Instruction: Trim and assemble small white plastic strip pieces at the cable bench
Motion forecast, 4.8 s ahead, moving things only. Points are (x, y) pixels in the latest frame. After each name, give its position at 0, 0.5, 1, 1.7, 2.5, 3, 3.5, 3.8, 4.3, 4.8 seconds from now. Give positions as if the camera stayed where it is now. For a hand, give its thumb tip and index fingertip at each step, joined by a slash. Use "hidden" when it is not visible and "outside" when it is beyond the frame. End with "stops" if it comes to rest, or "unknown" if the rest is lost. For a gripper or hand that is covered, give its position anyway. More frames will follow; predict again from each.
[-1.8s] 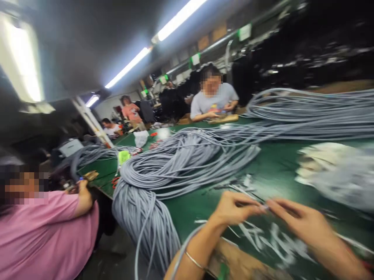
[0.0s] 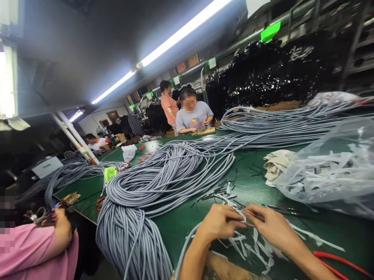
grey cable: (189, 236) (184, 253) (183, 251) (184, 247) (179, 255) (180, 256) (184, 254) (184, 253) (186, 252) (183, 254)
small dark snips: (256, 215) (253, 211) (249, 211) (248, 218) (245, 204) (256, 213) (259, 205) (253, 209) (255, 205) (253, 211)
left hand: (243, 223)/(252, 225) (244, 209)/(243, 221) (240, 207)/(239, 221) (224, 198)/(228, 197) (235, 197)/(233, 207) (239, 200)/(237, 209) (251, 208)/(243, 201) (241, 201)/(242, 202) (242, 202)/(238, 206) (235, 201)/(227, 197)
right hand: (241, 208)/(245, 220) (237, 205)/(238, 211) (236, 204)/(236, 212) (240, 217)/(241, 221) (239, 203)/(240, 202) (242, 199)/(240, 209) (239, 197)/(246, 214) (237, 202)/(238, 214) (238, 199)/(234, 201) (235, 203)/(234, 211)

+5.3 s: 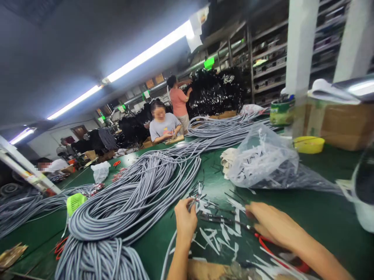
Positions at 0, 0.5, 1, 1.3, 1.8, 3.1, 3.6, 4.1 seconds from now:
grey cable: (171, 245) (171, 248) (170, 251) (168, 261) (166, 264) (165, 241) hidden hidden
red-handled scissors: (275, 250) (252, 212) (221, 211) (223, 213) (220, 213) (225, 213) (228, 236) (230, 244)
left hand: (192, 204)/(193, 198) (189, 199)/(193, 195) (184, 197)/(189, 195) (193, 199)/(199, 201) (199, 204)/(207, 211) (195, 202)/(199, 198) unknown
right hand: (261, 219)/(249, 220) (260, 211)/(250, 211) (207, 208)/(213, 210) (206, 203)/(218, 214) (207, 207)/(221, 216) (225, 205)/(227, 213) (233, 238)/(231, 243) (229, 205)/(225, 207)

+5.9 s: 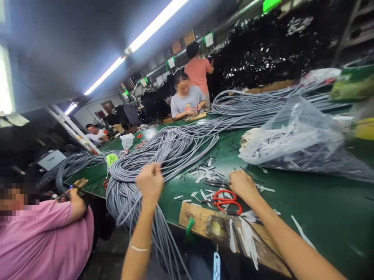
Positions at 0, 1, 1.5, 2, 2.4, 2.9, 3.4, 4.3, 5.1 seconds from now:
grey cable: (157, 218) (182, 201) (180, 202) (180, 202) (180, 201) (178, 204) (178, 202) (178, 208) (176, 203)
left hand: (168, 164)/(170, 167) (220, 174)/(226, 174) (212, 168)/(218, 163) (213, 168)/(217, 163) (219, 173)/(222, 170) (213, 167)/(216, 167) (214, 168)/(217, 167) (217, 174)/(220, 175) (207, 167)/(213, 171)
right hand: (226, 177)/(226, 180) (222, 163)/(226, 169) (219, 166)/(219, 170) (221, 167)/(225, 180) (222, 166)/(224, 181) (220, 171)/(222, 181) (222, 169)/(225, 180) (218, 170)/(221, 179) (219, 164)/(221, 168)

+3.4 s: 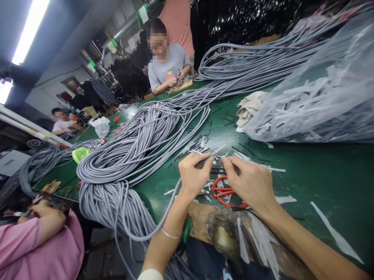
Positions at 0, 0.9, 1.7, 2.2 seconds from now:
left hand: (210, 156)/(213, 154) (213, 161)/(218, 163) (200, 154)/(209, 158) (203, 155)/(210, 159)
right hand: (223, 157)/(223, 167) (218, 159)/(219, 168) (220, 153)/(220, 155) (223, 151)/(221, 156)

